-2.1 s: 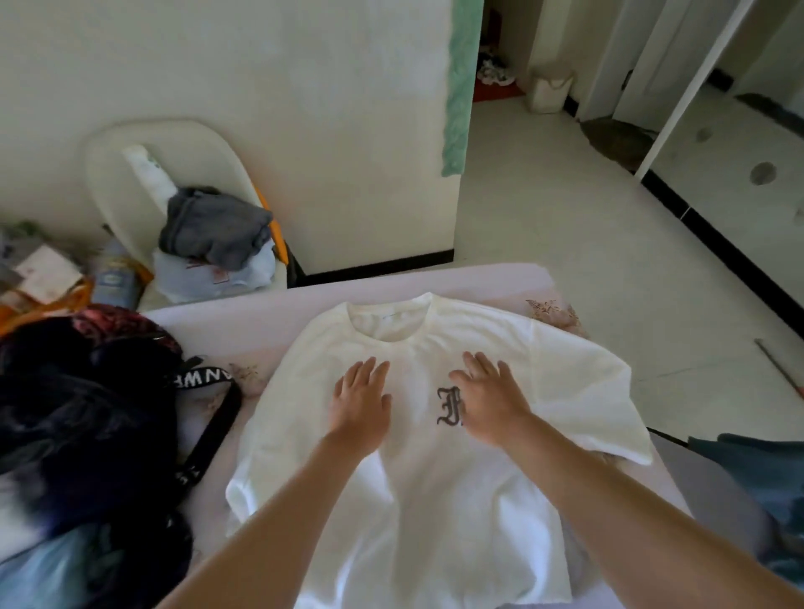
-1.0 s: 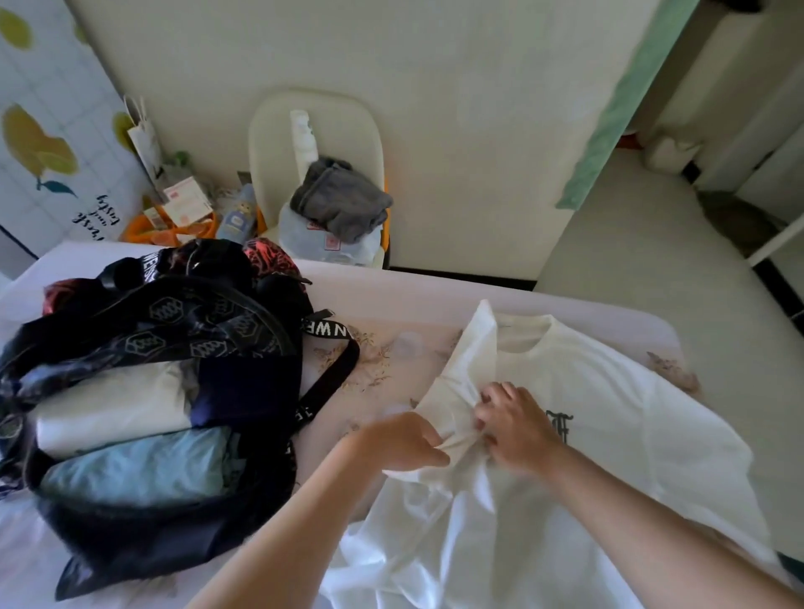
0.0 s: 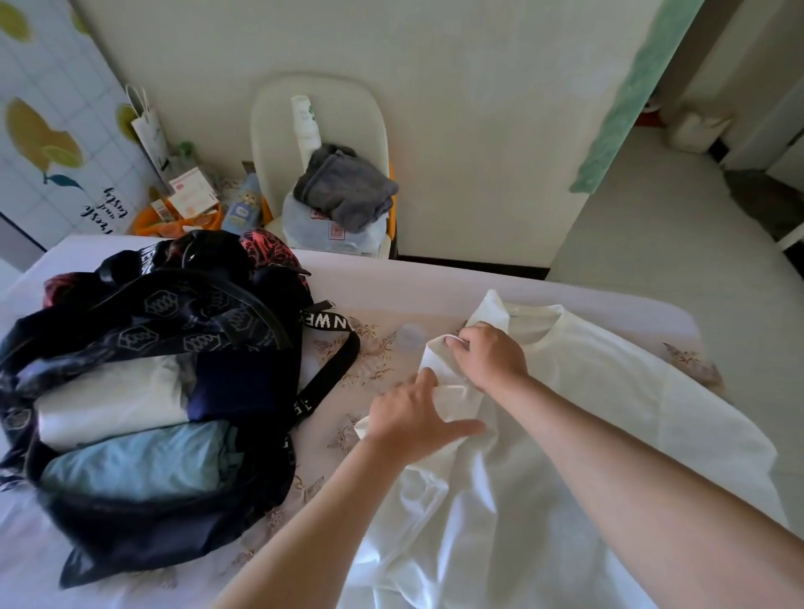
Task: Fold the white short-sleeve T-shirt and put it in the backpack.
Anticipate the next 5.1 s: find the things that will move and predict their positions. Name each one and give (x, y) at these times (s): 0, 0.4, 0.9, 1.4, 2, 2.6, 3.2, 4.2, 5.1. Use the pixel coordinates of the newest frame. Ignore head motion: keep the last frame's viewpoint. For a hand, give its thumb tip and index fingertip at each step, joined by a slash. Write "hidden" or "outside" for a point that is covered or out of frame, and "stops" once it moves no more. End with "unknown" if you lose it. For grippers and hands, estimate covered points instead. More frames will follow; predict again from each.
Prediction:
white short-sleeve T-shirt: (559, 458) (505, 454) (502, 456) (487, 474) (504, 490) (503, 449) (494, 497) (509, 540) (504, 424)
left hand: (473, 418)/(431, 394) (271, 355)/(268, 324) (347, 429)/(348, 392) outside/(439, 540) (398, 474)/(419, 455) (404, 568)/(422, 560) outside outside/(552, 592) (431, 572)/(486, 474)
right hand: (452, 335)/(470, 358) (410, 331)/(403, 279) (438, 407)/(434, 368) outside/(507, 565) (597, 482)/(604, 466) (607, 584)/(572, 544) outside/(662, 600) (637, 581)/outside (543, 461)/(499, 415)

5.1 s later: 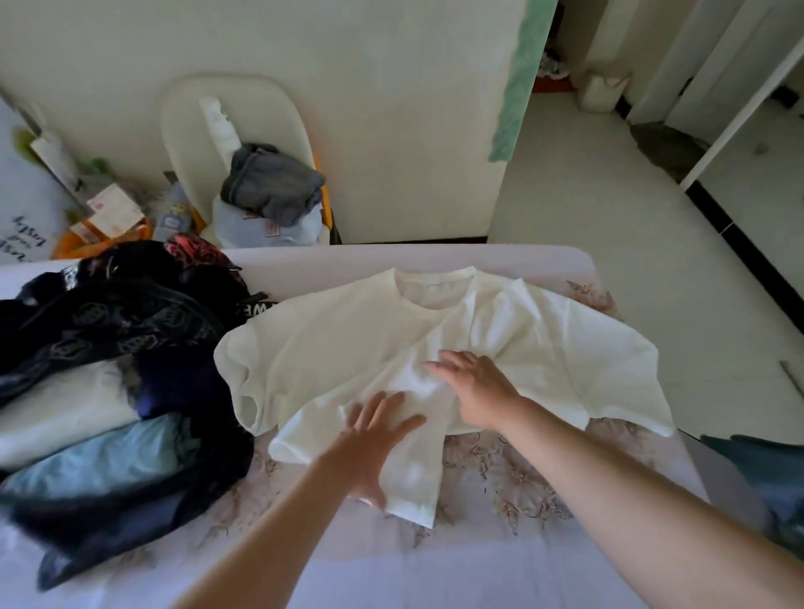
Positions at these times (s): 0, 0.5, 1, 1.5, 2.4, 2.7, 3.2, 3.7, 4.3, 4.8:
white short-sleeve T-shirt: (433, 370) (424, 368) (429, 361) (425, 381) (417, 493) (424, 488) (477, 494) (453, 481) (456, 477) (461, 472)
left hand: (384, 503)/(420, 413) (346, 350)/(352, 361) (325, 403)/(299, 382) (294, 468)/(300, 426) (369, 541)/(383, 535) (452, 556)/(469, 539) (496, 495)/(500, 496) (427, 410)/(428, 415) (431, 398)/(422, 391) (415, 369)/(412, 373)
right hand: (466, 393)/(427, 363) (415, 347)/(428, 349) (402, 425)/(394, 395) (405, 439)/(402, 436) (543, 517)/(550, 496) (580, 518)/(589, 527) (599, 475)/(584, 453) (519, 396)/(489, 382) (558, 382)/(546, 364) (594, 375)/(584, 370)

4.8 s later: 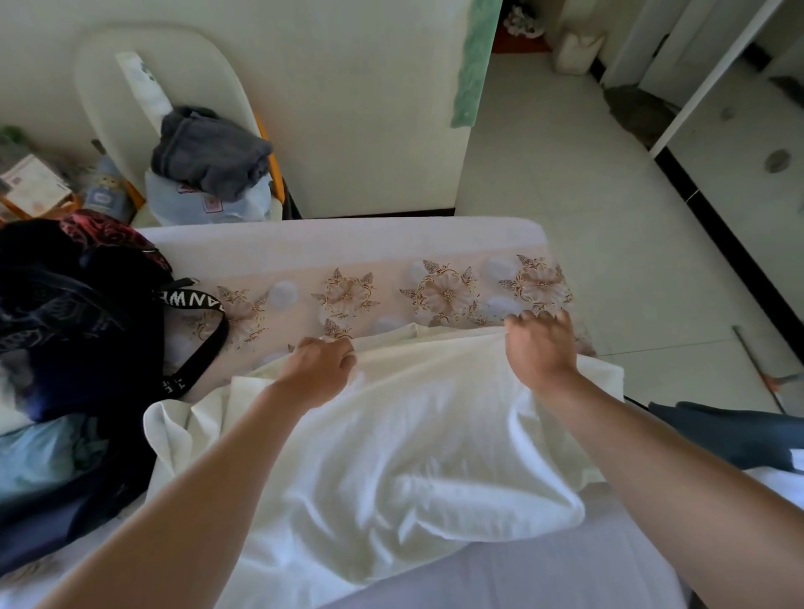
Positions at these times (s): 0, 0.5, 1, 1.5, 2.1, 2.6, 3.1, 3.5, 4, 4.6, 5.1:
white short-sleeve T-shirt: (396, 458) (382, 446) (387, 461) (417, 469) (383, 480) (359, 493) (361, 480) (359, 475) (347, 489) (359, 498) (362, 487)
left hand: (349, 353)/(348, 358) (409, 395)/(417, 378) (466, 479)/(461, 433) (413, 528)/(403, 472) (147, 584)/(157, 576) (205, 545)/(243, 526) (178, 449)/(166, 402) (235, 498)/(235, 445) outside (322, 575)/(339, 568) (597, 464)/(607, 445)
right hand: (535, 353)/(525, 349) (504, 379)/(496, 353) (575, 435)/(578, 449) (489, 517)/(461, 475) (340, 567)/(326, 514) (310, 543)/(312, 499) (299, 469)/(301, 421) (326, 499)/(340, 439) (407, 587)/(395, 585) (498, 563)/(487, 527) (647, 467)/(650, 439)

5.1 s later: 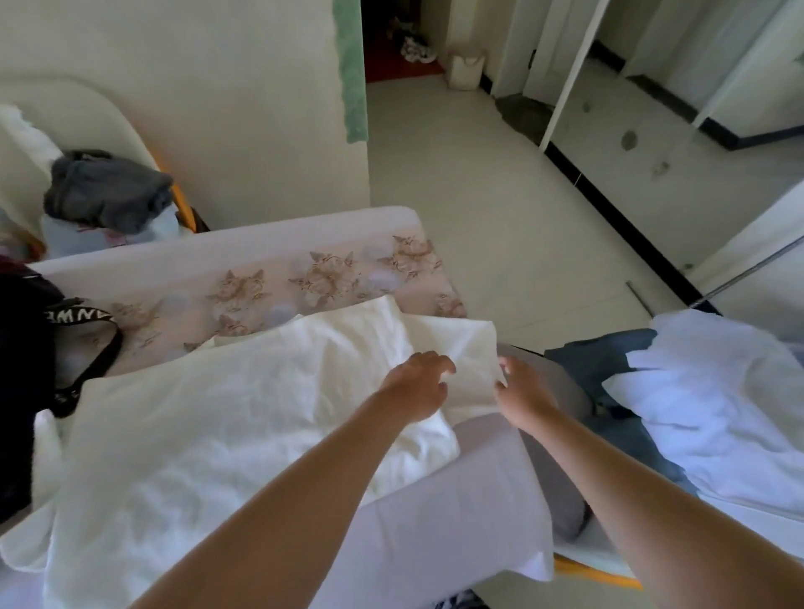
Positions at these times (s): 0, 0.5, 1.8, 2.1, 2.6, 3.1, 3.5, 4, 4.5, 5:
white short-sleeve T-shirt: (258, 446) (308, 413) (245, 436) (255, 434) (215, 450) (197, 465) (206, 456) (302, 428) (302, 425) (273, 427)
left hand: (442, 377)/(453, 364) (472, 323)/(481, 308) (387, 358)/(422, 345) (403, 347)/(424, 346) (241, 384)/(272, 377) (278, 478)/(281, 422) (282, 451)/(267, 396) (367, 420)/(358, 377) (180, 433)/(193, 408) (53, 505)/(73, 497)
right hand: (495, 379)/(501, 359) (489, 391)/(495, 383) (431, 395)/(428, 389) (432, 408)/(442, 407) (269, 442)/(295, 440) (292, 483)/(303, 414) (284, 416)/(284, 374) (374, 394)/(364, 356) (227, 433)/(221, 415) (145, 490)/(122, 484)

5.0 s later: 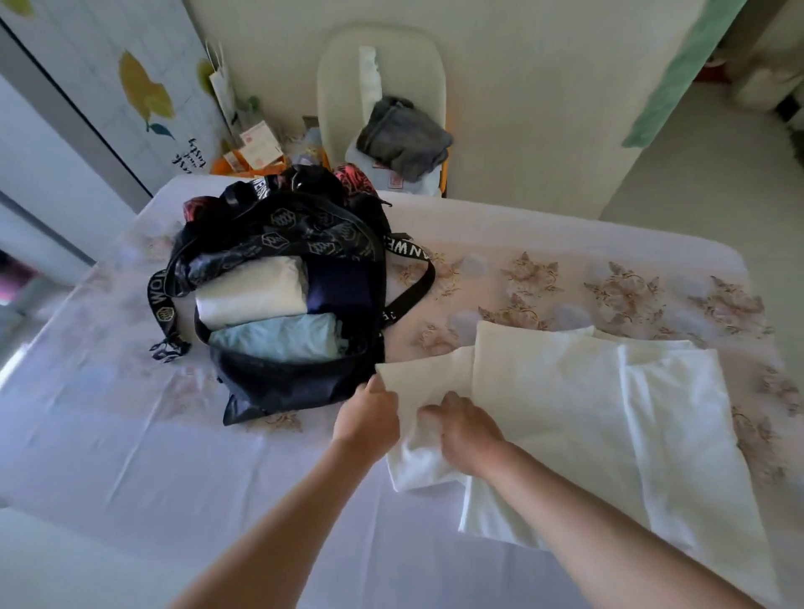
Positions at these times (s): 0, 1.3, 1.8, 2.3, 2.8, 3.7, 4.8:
white short-sleeve T-shirt: (590, 439) (603, 450) (599, 441) (585, 439) (600, 447) (679, 462) (661, 472)
left hand: (385, 408)/(390, 406) (492, 428)/(503, 378) (454, 404)/(456, 405) (455, 471)/(450, 470) (507, 457)/(501, 448) (682, 514)/(666, 458) (720, 392)/(719, 384)
right hand: (446, 430)/(421, 413) (547, 460)/(541, 443) (500, 376)/(468, 357) (502, 339)/(483, 342) (544, 351)/(539, 352) (715, 474)/(732, 464) (721, 470)/(728, 442)

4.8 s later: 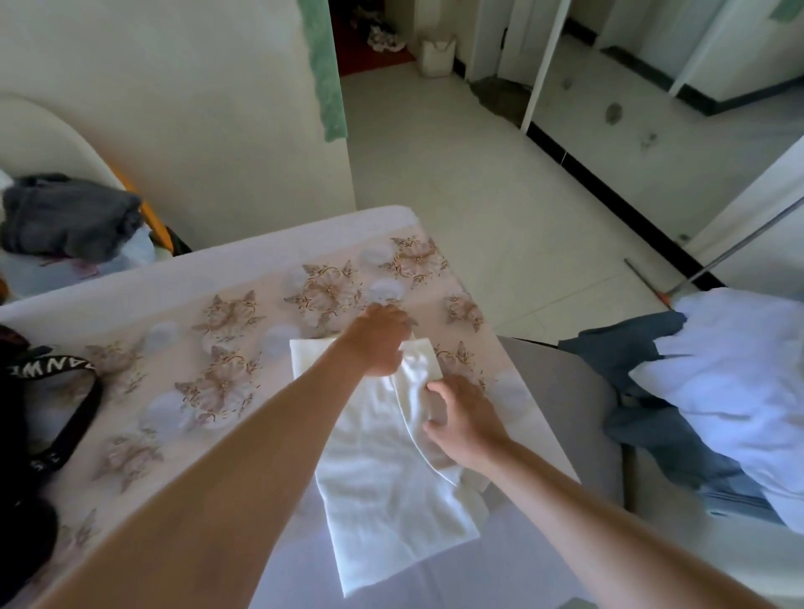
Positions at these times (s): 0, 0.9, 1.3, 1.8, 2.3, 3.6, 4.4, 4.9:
white short-sleeve T-shirt: (387, 452) (378, 448) (388, 440) (387, 438) (383, 445) (380, 413) (379, 411) (388, 427)
left hand: (401, 350)/(404, 339) (362, 433)/(369, 400) (405, 495)/(393, 436) (391, 577)/(387, 499) (393, 558)/(386, 488) (390, 457)/(388, 438) (373, 477)/(383, 431) (332, 431)/(316, 409)
right hand: (426, 420)/(428, 388) (407, 440)/(413, 411) (440, 458)/(452, 417) (444, 543)/(408, 464) (453, 485)/(435, 465) (442, 387)/(465, 403) (447, 453)/(408, 403) (432, 402)/(425, 376)

